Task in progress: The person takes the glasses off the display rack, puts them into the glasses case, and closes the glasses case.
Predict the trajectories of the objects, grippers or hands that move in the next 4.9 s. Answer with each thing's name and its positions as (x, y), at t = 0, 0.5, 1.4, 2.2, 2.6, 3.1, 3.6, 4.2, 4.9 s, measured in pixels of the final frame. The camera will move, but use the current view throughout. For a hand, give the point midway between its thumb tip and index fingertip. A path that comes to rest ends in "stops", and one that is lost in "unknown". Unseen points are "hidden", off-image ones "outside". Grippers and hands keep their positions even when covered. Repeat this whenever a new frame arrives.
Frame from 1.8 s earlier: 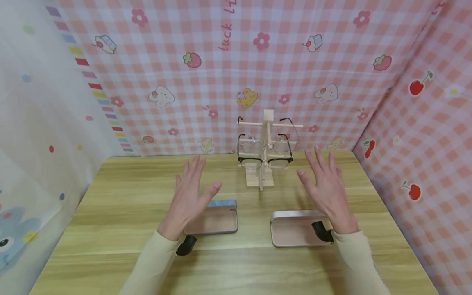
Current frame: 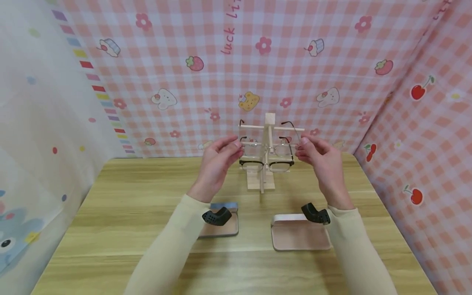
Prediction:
thin gold metal-frame glasses: (269, 148) (269, 147) (269, 149) (255, 163) (246, 170) (239, 180) (233, 186) (229, 190) (224, 194)
left hand: (238, 141) (240, 140) (235, 142) (220, 153) (212, 159) (205, 169) (201, 176) (197, 183) (194, 186)
right hand: (297, 139) (296, 138) (297, 139) (283, 147) (274, 154) (266, 164) (261, 171) (253, 178) (247, 188)

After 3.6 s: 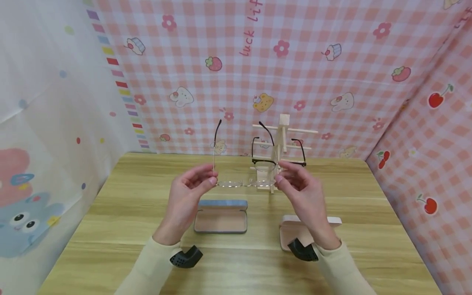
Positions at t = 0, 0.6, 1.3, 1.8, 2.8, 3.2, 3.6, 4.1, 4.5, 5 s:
thin gold metal-frame glasses: (246, 184) (241, 187) (236, 191) (235, 191) (235, 192) (235, 192) (235, 192) (235, 192) (235, 194) (234, 197)
left hand: (216, 172) (211, 178) (208, 182) (208, 183) (208, 183) (211, 185) (211, 187) (210, 189) (210, 191) (210, 194)
right hand: (274, 170) (266, 176) (259, 186) (258, 189) stops

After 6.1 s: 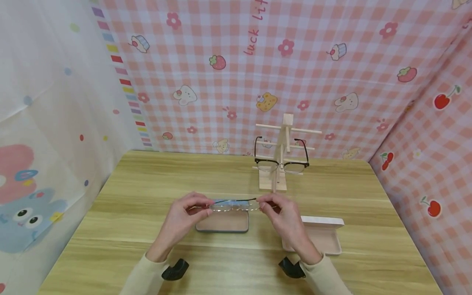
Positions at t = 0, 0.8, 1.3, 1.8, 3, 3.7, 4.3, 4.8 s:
thin gold metal-frame glasses: (235, 206) (229, 216) (226, 219) (223, 220) stops
left hand: (214, 205) (209, 213) (207, 215) (203, 215) (204, 214) (205, 213) (203, 214) (195, 211)
right hand: (257, 201) (251, 212) (247, 217) (244, 217) (244, 215) (243, 214) (242, 214) (250, 210)

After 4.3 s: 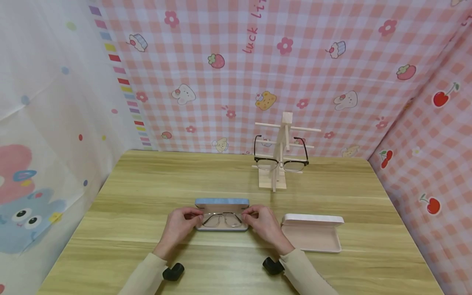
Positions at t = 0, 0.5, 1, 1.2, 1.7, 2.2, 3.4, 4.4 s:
left hand: (203, 213) (195, 210) (195, 197) (199, 196) (202, 197) (202, 200) (202, 210) (203, 200)
right hand: (242, 213) (250, 209) (247, 197) (244, 197) (241, 197) (240, 201) (240, 212) (257, 205)

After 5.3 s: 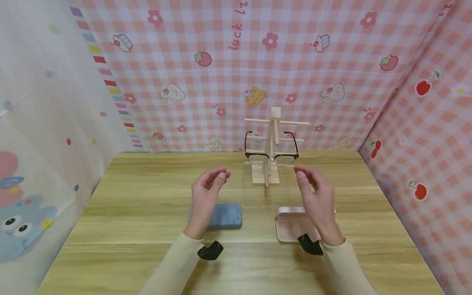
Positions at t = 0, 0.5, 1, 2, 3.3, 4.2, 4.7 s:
black half-rim glasses: (271, 157) (271, 157) (272, 158) (272, 160) (271, 177) (270, 185) (266, 185)
left hand: (225, 170) (236, 155) (242, 150) (244, 150) (242, 168) (240, 176) (235, 178)
right hand: (293, 170) (297, 151) (296, 146) (294, 148) (296, 163) (297, 173) (292, 178)

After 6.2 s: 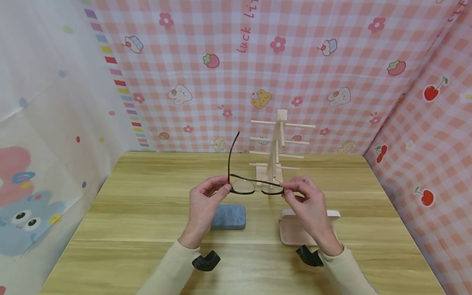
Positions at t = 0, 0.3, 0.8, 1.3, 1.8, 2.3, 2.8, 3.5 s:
black half-rim glasses: (257, 188) (257, 188) (257, 187) (257, 189) (257, 190) (258, 191) (260, 193) (274, 202)
left hand: (229, 180) (229, 180) (231, 182) (232, 185) (233, 186) (235, 188) (238, 193) (250, 199)
right hand: (280, 187) (279, 187) (280, 188) (279, 188) (279, 188) (280, 189) (281, 190) (293, 199)

